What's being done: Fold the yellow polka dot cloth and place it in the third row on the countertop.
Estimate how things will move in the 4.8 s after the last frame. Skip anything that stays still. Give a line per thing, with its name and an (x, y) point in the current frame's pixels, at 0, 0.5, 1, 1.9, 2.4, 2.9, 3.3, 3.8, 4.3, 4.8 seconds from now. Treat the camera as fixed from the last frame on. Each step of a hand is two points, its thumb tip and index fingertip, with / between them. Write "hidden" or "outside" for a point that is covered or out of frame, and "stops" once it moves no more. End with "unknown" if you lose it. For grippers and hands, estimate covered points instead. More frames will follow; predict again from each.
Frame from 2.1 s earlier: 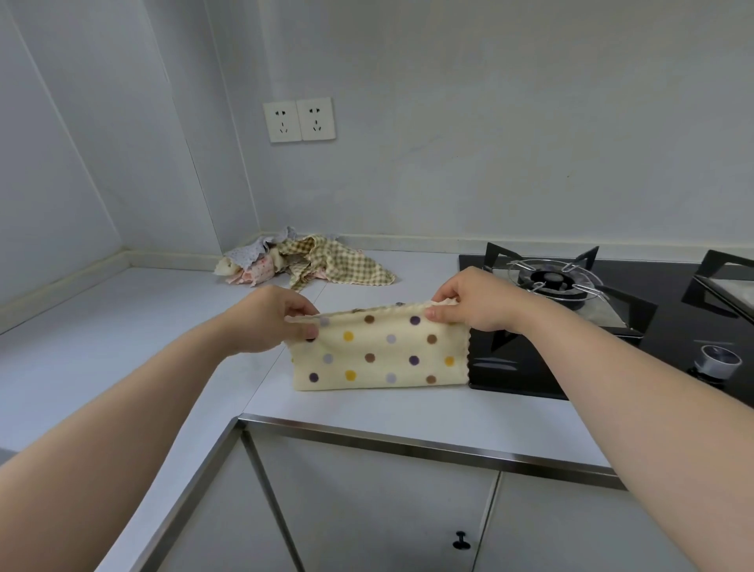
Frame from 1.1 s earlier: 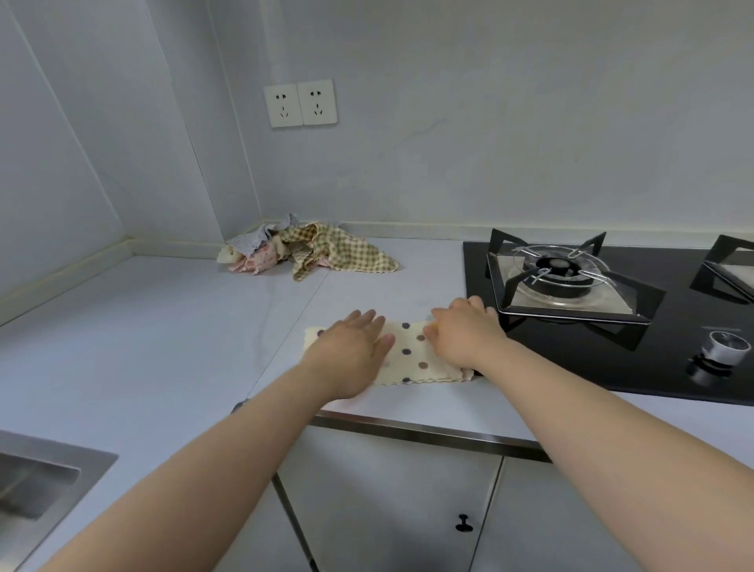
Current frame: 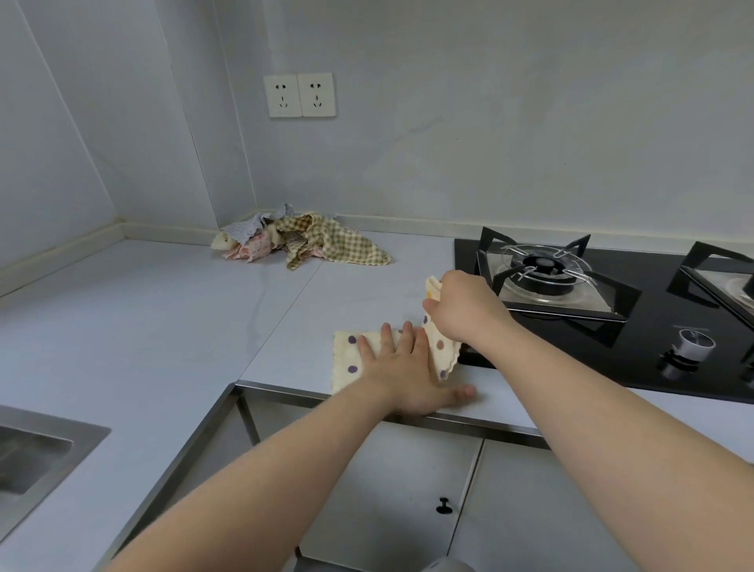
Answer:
yellow polka dot cloth: (406, 350) (357, 367) (371, 361) (502, 313) outside outside hidden outside outside outside
left hand: (474, 388)/(420, 322) (316, 341)/(321, 331) (346, 318)/(331, 341) (465, 260)/(478, 282) outside outside unknown
right hand: (427, 296)/(443, 298) (364, 346)/(366, 345) (389, 314)/(386, 315) (554, 263)/(529, 287) outside outside unknown

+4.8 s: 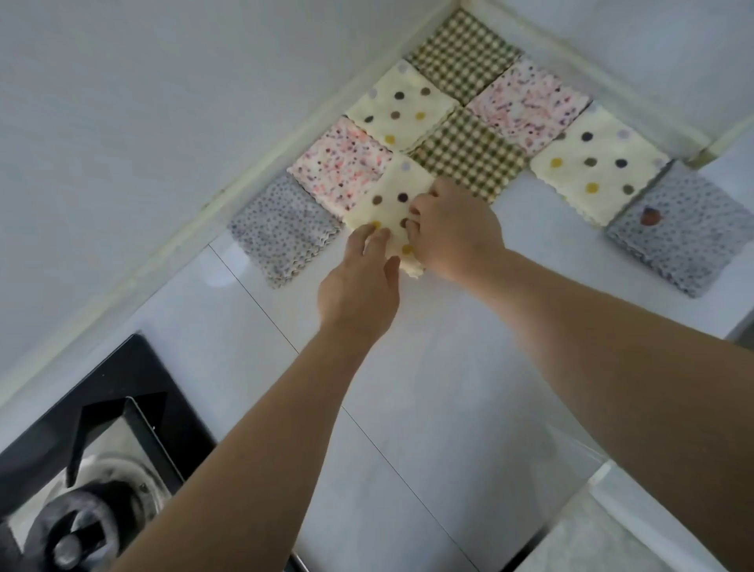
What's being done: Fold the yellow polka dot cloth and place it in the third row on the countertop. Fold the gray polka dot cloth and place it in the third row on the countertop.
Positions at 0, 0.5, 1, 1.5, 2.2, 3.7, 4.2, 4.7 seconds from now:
yellow polka dot cloth: (395, 206) (406, 221) (406, 221) (406, 221) (406, 221) hidden hidden hidden
left hand: (395, 255)/(384, 226) (402, 292)/(395, 268) outside outside outside outside outside outside
right hand: (411, 213)/(420, 210) (458, 252)/(451, 246) outside outside outside outside outside outside

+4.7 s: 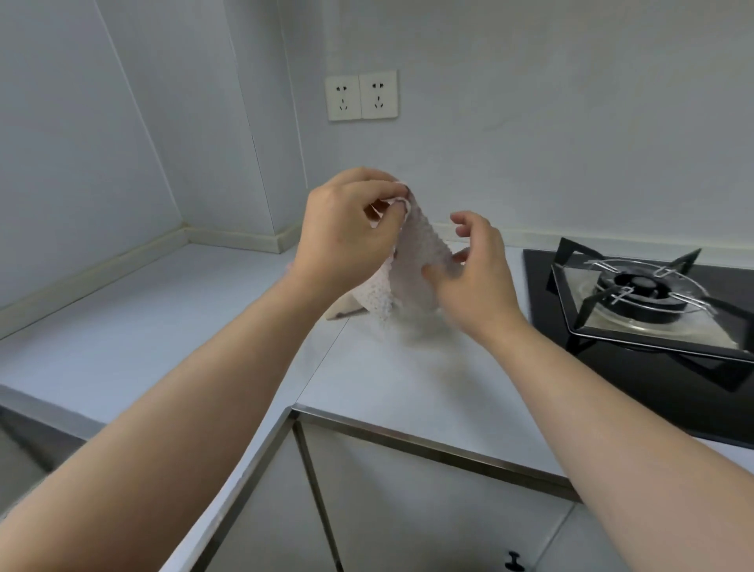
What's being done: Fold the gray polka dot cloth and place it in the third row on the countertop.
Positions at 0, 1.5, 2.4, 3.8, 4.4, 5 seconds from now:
gray polka dot cloth: (404, 265) (470, 395) (469, 352) (449, 404) stops
left hand: (393, 201)/(405, 194) (383, 389)/(383, 389) (381, 246)/(387, 249) (357, 415)/(353, 412) (429, 386)/(431, 360) (382, 359)/(375, 366)
right hand: (428, 265)/(450, 216) (555, 433)/(537, 440) (548, 268)/(544, 263) (521, 439)/(514, 429) (466, 383)/(467, 354) (498, 380)/(501, 368)

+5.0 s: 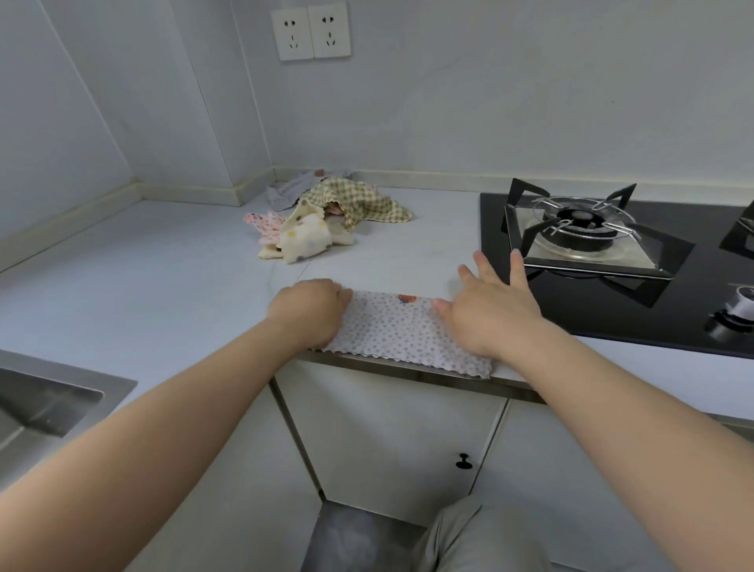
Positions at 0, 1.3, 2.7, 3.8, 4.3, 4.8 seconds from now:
gray polka dot cloth: (398, 331) (401, 307) (730, 317) hidden hidden outside
left hand: (338, 293)/(333, 301) (392, 241)/(405, 246) (674, 240)/(692, 237) unknown
right hand: (442, 303)/(448, 296) (430, 291)/(423, 294) outside unknown

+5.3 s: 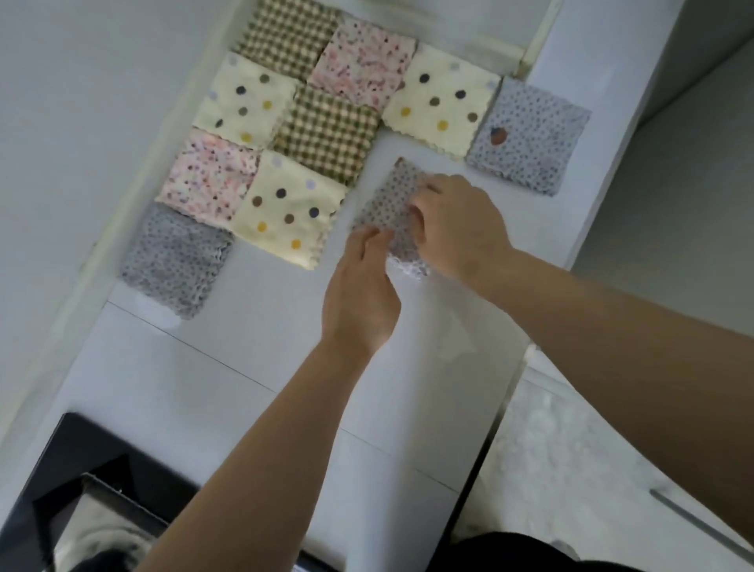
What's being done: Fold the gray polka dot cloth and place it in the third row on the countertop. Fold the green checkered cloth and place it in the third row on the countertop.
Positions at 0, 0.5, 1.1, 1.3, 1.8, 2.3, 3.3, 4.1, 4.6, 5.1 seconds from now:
gray polka dot cloth: (398, 216) (395, 181) (404, 183) (404, 183) (404, 183) (404, 183) (404, 183) hidden hidden hidden
left hand: (373, 269)/(379, 227) (369, 251)/(378, 198) (373, 281)/(388, 253) (387, 320)/(407, 303) outside outside outside outside outside outside
right hand: (420, 217)/(419, 208) (410, 202)/(407, 164) (440, 238)/(432, 222) (459, 286)/(447, 266) outside/(552, 548) outside outside outside outside outside

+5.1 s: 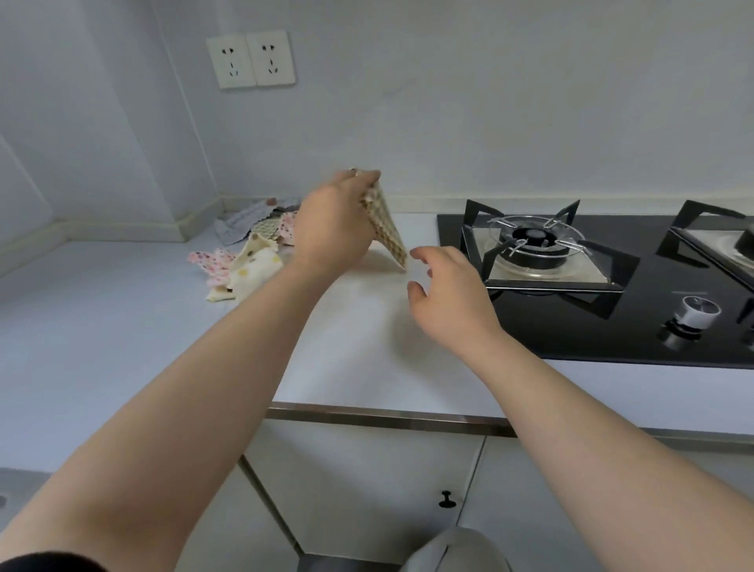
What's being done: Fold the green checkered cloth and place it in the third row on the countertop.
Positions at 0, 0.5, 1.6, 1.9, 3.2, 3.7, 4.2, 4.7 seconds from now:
green checkered cloth: (379, 219) (462, 259) (387, 353) (374, 359) (352, 324) (349, 303) (351, 336) (357, 334)
left hand: (346, 212)/(370, 165) (397, 124)/(407, 144) (285, 342)/(291, 353) (283, 326)/(283, 338) (300, 287)/(297, 284) (295, 316)/(295, 310) (338, 299)/(334, 280) (331, 327)/(294, 300)
right hand: (412, 282)/(413, 250) (531, 230)/(532, 195) (448, 343)/(435, 344) (439, 341)/(434, 332) (416, 287)/(407, 283) (427, 304)/(421, 304) (373, 309)/(368, 293) (396, 317)/(416, 294)

